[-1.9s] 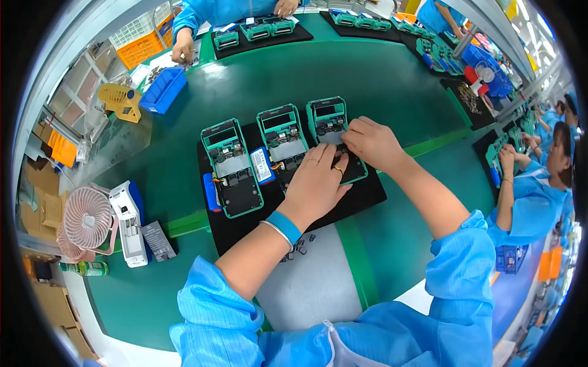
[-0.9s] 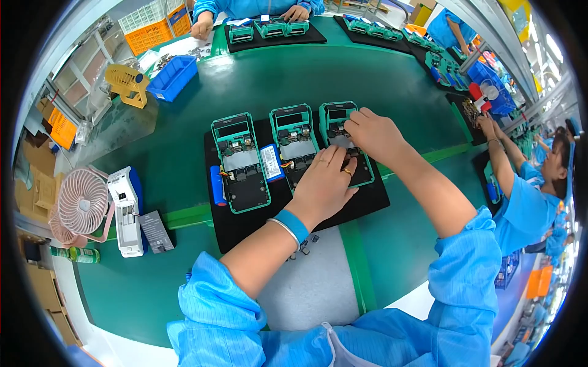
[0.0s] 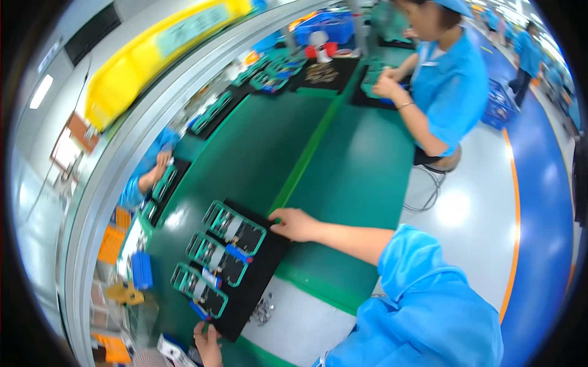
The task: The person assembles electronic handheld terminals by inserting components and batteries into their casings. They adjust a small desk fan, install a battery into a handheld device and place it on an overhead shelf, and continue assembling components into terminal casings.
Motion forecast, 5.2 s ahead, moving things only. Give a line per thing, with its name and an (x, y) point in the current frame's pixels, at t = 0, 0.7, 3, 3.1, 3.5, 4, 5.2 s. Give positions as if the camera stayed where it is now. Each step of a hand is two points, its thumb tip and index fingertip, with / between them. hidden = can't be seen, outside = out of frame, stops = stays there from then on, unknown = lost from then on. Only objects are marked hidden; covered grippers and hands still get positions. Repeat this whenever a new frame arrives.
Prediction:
black tray with three green casings: (230, 268) (242, 262) (213, 236) (213, 236) (213, 236) hidden hidden
black tray with three green casings: (165, 190) (165, 190) (165, 190) (165, 190) (165, 190) (182, 192) (196, 248)
green terminal casing: hidden hidden (145, 210) (145, 210) (145, 210) (159, 199) (180, 254)
blue battery with white label: hidden hidden hidden hidden (135, 235) (154, 210) (179, 269)
blue battery with white label: hidden hidden (159, 207) (159, 207) (159, 207) (179, 192) (196, 249)
blue battery with white label: hidden hidden (174, 195) (174, 195) (174, 195) (195, 179) (206, 239)
left hand: (212, 327)/(205, 320) (215, 307)/(222, 299) unknown
right hand: (273, 229)/(273, 220) (332, 216)/(335, 205) (207, 281)/(192, 274) (194, 268)/(180, 258) (202, 205)/(201, 191) (225, 173)/(223, 163) (223, 237)/(220, 229)

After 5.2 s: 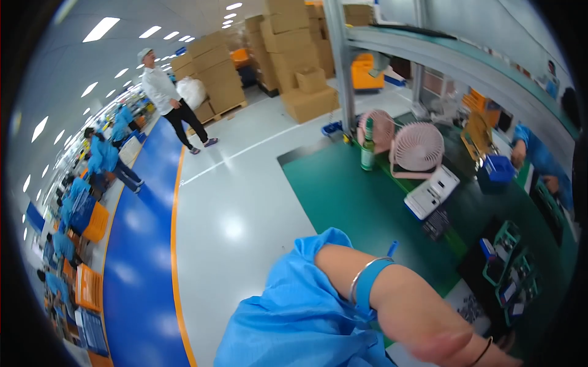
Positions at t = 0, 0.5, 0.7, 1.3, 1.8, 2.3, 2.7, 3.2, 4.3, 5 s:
green terminal casing: (502, 252) (498, 250) (496, 244) (496, 244) (496, 244) (497, 247) (498, 247) (499, 245) (499, 238) (499, 238)
blue battery with white label: (487, 249) (486, 244) (486, 232) stops
blue battery with white label: (517, 310) (517, 307) (521, 297) stops
right hand: (509, 328)/(516, 323) (503, 338)/(512, 332) (484, 337)/(489, 333) (469, 328)/(472, 331) (465, 342)/(469, 338) (503, 261)/(504, 261) (502, 255)/(503, 253) (505, 252)/(506, 245) (471, 333)/(474, 330) (504, 302)/(505, 304)

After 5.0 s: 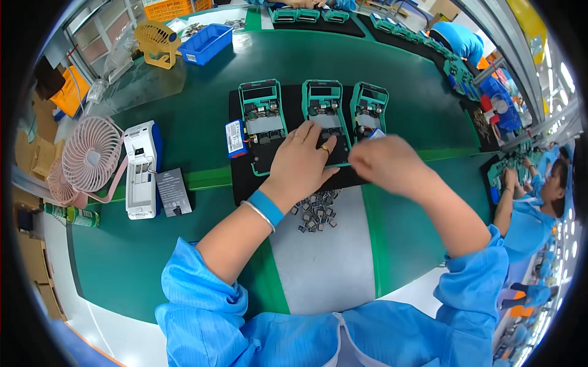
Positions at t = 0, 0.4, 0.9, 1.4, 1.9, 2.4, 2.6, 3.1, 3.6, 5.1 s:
left hand: (333, 168)/(334, 137) (338, 171)/(336, 141) (338, 172)/(336, 142) (335, 167)/(334, 138) (348, 169)/(343, 139) (340, 165)/(336, 136) (347, 166)/(341, 136) (344, 173)/(346, 141) (366, 162)/(384, 147) (370, 166)/(383, 145)
right hand: (357, 165)/(360, 164) (342, 125)/(344, 124) (342, 118)/(338, 112) (340, 208)/(344, 202) (350, 228)/(346, 220) (354, 225)/(353, 220) (358, 227)/(358, 224) (382, 196)/(382, 192) (387, 130)/(389, 127) (379, 123)/(382, 117)

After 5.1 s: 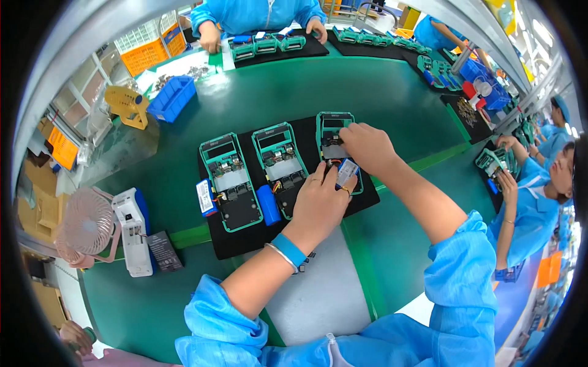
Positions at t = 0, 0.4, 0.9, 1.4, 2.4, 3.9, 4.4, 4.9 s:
black tray with three green casings: (289, 183) (289, 183) (289, 183) (294, 178) (393, 201) stops
black tray with three green casings: (277, 49) (277, 49) (277, 49) (277, 49) (277, 49) (214, 128) (214, 147) (214, 147)
green terminal casing: (231, 182) (231, 182) (231, 182) (235, 174) (359, 198) stops
green terminal casing: hidden hidden hidden hidden (191, 72) (168, 112) (173, 127) (173, 127)
green terminal casing: hidden hidden hidden hidden (216, 66) (206, 100) (217, 115) (217, 115)
blue battery with white label: (206, 197) (206, 197) (208, 193) (210, 189) (322, 214) stops
blue battery with white label: (268, 205) (268, 205) (268, 205) (269, 196) (404, 228) stops
blue battery with white label: (345, 173) (343, 152) (306, 165) (314, 161) (437, 198) stops
blue battery with white label: hidden hidden hidden hidden (192, 79) (176, 125) (171, 145) (186, 144)
blue battery with white label: hidden hidden hidden hidden (220, 73) (204, 112) (214, 130) (214, 130)
left hand: (344, 196)/(353, 173) (343, 158)/(335, 150) (220, 187)/(215, 178) (208, 202)/(204, 192) (268, 254)/(280, 229) (164, 196)/(156, 177) (173, 180)/(161, 149) (202, 161)/(197, 134)
right hand: (349, 147)/(351, 140) (348, 148)/(353, 143) (364, 156)/(362, 152) (370, 184)/(371, 168) (315, 230)/(311, 201) (266, 162)/(282, 138) (213, 221)/(212, 214) (219, 216)/(223, 218)

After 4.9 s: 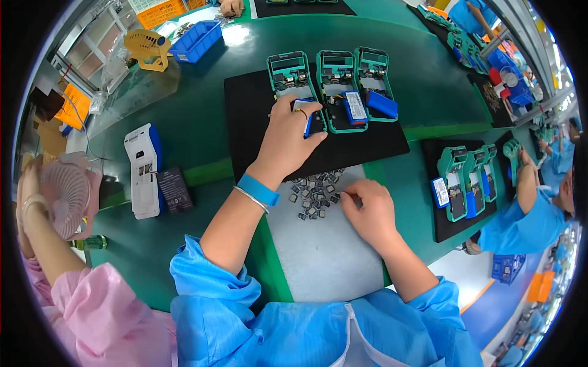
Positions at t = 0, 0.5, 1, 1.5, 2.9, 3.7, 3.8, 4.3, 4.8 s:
green terminal casing: (295, 92) (295, 92) (299, 99) (295, 101) (277, 107) (274, 104) stops
green terminal casing: (341, 91) (341, 91) (341, 91) (341, 91) (341, 91) (341, 91) (341, 91) (341, 91) (327, 97)
blue battery with white label: (304, 117) (266, 111) (277, 112) (275, 116) (251, 121) (249, 134) stops
blue battery with white label: (355, 107) (355, 107) (355, 107) (355, 107) (355, 107) (355, 107) (355, 107) (355, 107) (347, 119)
left hand: (320, 137)/(317, 106) (275, 113)/(269, 97) (322, 144)/(309, 114) (320, 148)/(307, 122) (294, 153)/(285, 126) (342, 138)/(335, 107) (343, 135)/(336, 108) (355, 142)/(344, 102) (352, 144)/(346, 116)
right hand: (344, 197)/(349, 199) (362, 211)/(361, 208) (368, 216)/(368, 212) (316, 107)/(316, 104) (353, 187)/(352, 181) (350, 206)/(349, 203) (349, 204)/(348, 201) (358, 99)/(359, 95) (344, 101)/(344, 99)

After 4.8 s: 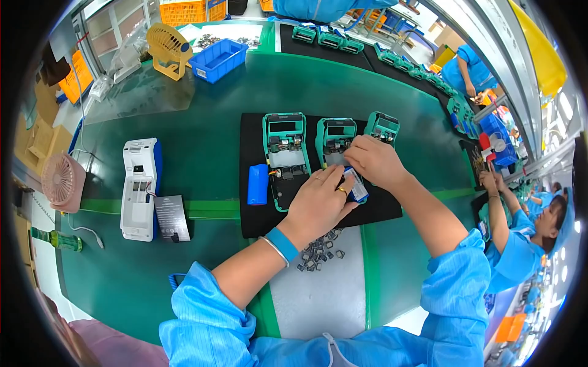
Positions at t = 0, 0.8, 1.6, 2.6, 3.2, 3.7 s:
green terminal casing: (338, 156) (341, 156) (348, 166) (354, 163) (355, 162) (373, 173)
blue battery with white label: (356, 185) (357, 186) (354, 183) (346, 190) (345, 186) (328, 186)
left hand: (352, 204)/(352, 177) (349, 205)/(350, 177) (309, 200)/(309, 168) (337, 202)/(353, 174) (338, 199)/(351, 173) (338, 195)/(335, 159)
right hand: (351, 159)/(352, 157) (349, 153)/(351, 148) (346, 192)/(357, 167) (345, 206)/(351, 190) (338, 208)/(351, 185) (359, 227)/(363, 216)

